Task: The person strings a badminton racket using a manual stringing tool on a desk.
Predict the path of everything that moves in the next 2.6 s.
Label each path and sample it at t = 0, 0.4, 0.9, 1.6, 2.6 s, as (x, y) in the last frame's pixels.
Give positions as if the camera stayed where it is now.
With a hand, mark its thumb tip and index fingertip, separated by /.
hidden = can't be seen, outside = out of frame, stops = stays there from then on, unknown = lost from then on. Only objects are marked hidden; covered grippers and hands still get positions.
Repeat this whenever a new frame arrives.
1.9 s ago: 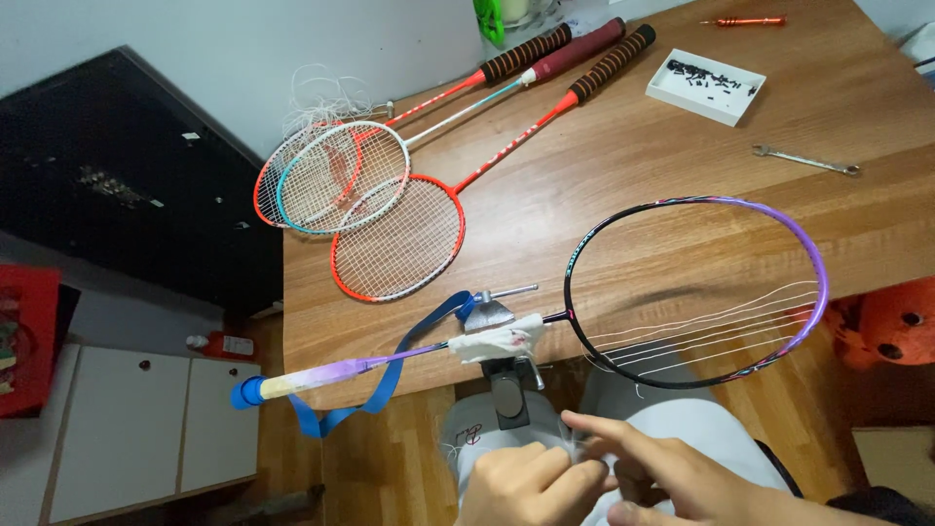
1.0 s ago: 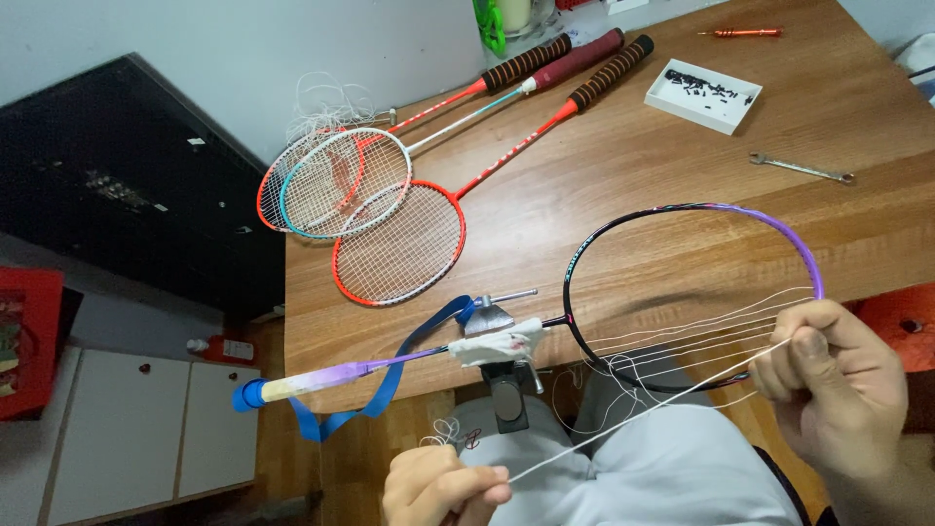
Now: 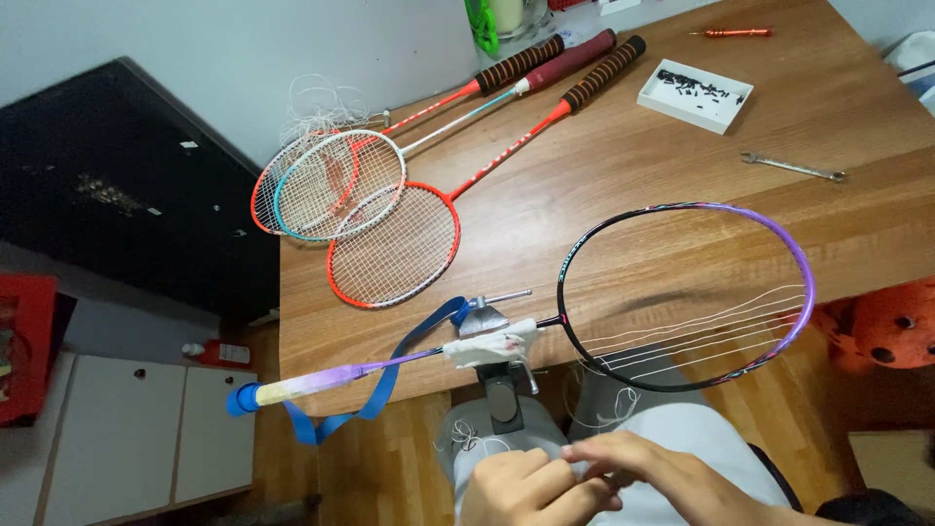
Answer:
white racket string: (602, 476) (610, 472) (642, 414) (543, 464) (605, 475)
left hand: (614, 503)/(594, 492) (592, 488)/(574, 473) (481, 468)/(469, 454) (533, 503)/(525, 493) (592, 493)/(587, 474)
right hand: outside/(584, 444) (632, 475)/(604, 432) (820, 346)/(796, 359) (690, 512)/(658, 478) (619, 508)/(579, 456)

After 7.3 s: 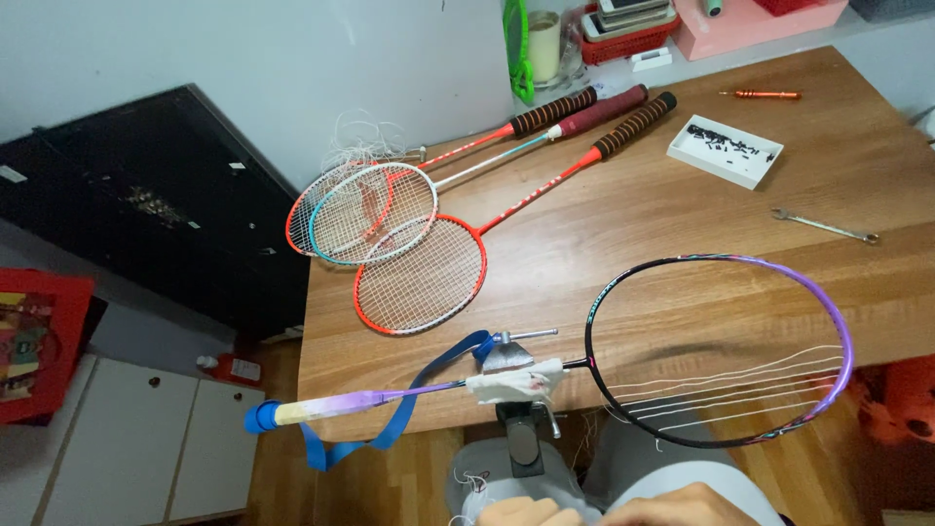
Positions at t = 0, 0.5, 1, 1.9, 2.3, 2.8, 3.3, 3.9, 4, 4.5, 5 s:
white racket string: (587, 489) (625, 495) (607, 505) (523, 481) outside (596, 488) (637, 444) (552, 504) (568, 520) outside (627, 508)
right hand: outside (708, 464)/(696, 444) (691, 485)/(691, 496) outside/(608, 489) outside/(618, 502) (727, 483)/(727, 492) (850, 398)/(821, 405) outside outside outside/(604, 481) (646, 522)/(638, 521)

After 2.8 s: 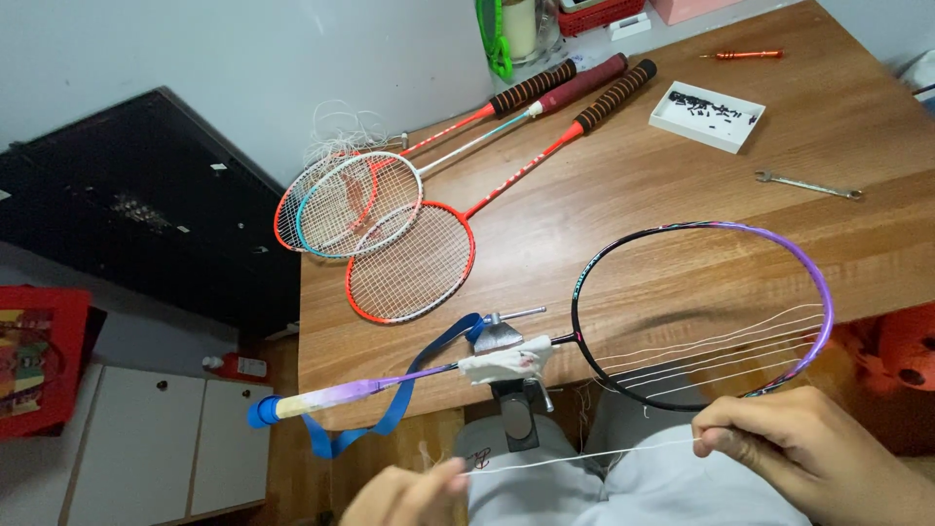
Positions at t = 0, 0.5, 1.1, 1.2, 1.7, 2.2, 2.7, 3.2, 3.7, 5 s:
white racket string: (581, 457) (619, 411) (533, 476) (549, 490) (611, 508) (609, 474) (678, 396) (548, 505) (584, 456) (540, 476)
left hand: (463, 481)/(456, 467) (407, 474)/(395, 460) (529, 489)/(511, 468) (561, 495)/(537, 479) (607, 519)/(605, 505) (606, 491)/(584, 474) (505, 457)/(493, 449) (568, 508)/(553, 494) (619, 513)/(625, 510) (508, 476)/(493, 464)
right hand: (710, 442)/(711, 451) (827, 349)/(800, 359) (730, 513)/(700, 499) (740, 513)/(710, 498) (628, 515)/(587, 450) (630, 486)/(623, 485) (899, 343)/(865, 364) (702, 504)/(680, 496) (633, 503)/(592, 467) (709, 525)/outside

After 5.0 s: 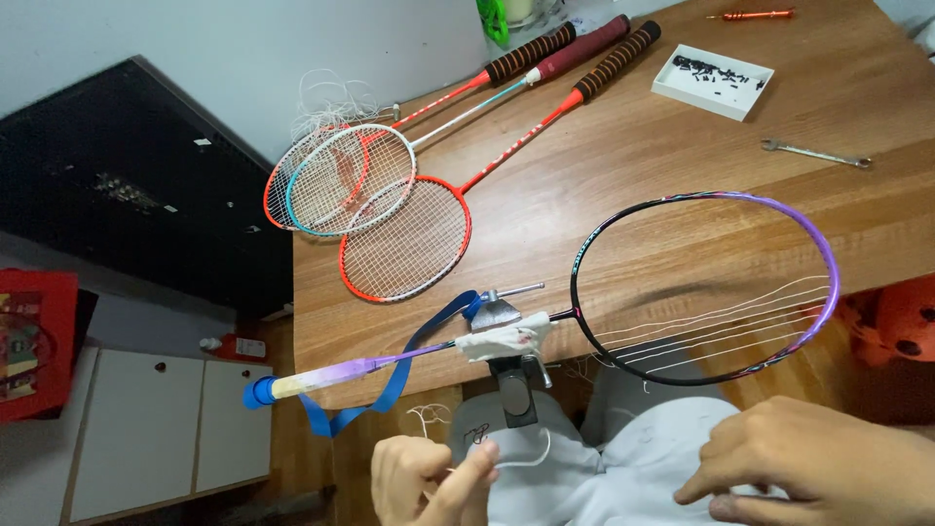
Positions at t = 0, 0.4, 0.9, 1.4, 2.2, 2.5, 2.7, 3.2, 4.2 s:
white racket string: (541, 457) (554, 446) (623, 474) (610, 381) (566, 433) (583, 439) (577, 473) (606, 462) (570, 463)
left hand: (507, 458)/(492, 447) (576, 486)/(566, 472) (602, 485)/(595, 482) (528, 421)/(516, 411) (480, 456)/(481, 452) (597, 523)/(608, 506) (610, 525)/(629, 514) (576, 480)/(566, 465) (548, 475)/(538, 454)
right hand: (711, 504)/(695, 505) (705, 460)/(674, 446) (616, 499)/(584, 432) (706, 358)/(689, 359) (704, 437)/(689, 438) (732, 482)/(689, 428) outside/(590, 469) (656, 462)/(640, 457) (741, 474)/(687, 447)

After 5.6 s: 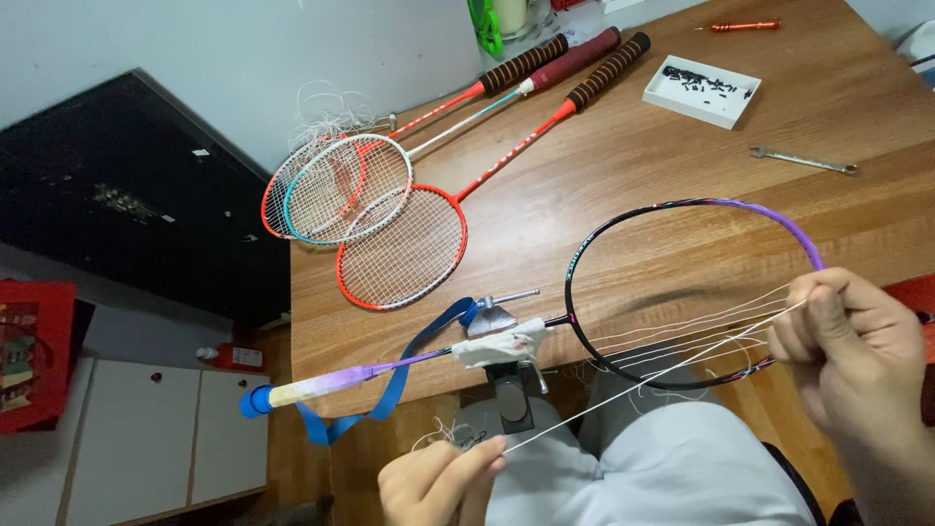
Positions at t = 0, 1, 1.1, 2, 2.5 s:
white racket string: (650, 377) (614, 478) (626, 475) (584, 399) (587, 456)
left hand: (508, 454)/(500, 440) (597, 492)/(612, 474) (598, 488)/(611, 468) (497, 426)/(488, 412) (599, 496)/(597, 479)
right hand: (825, 293)/(788, 316) (626, 517)/(578, 430) (623, 496)/(577, 408) (727, 394)/(717, 396) (698, 514)/(623, 418)

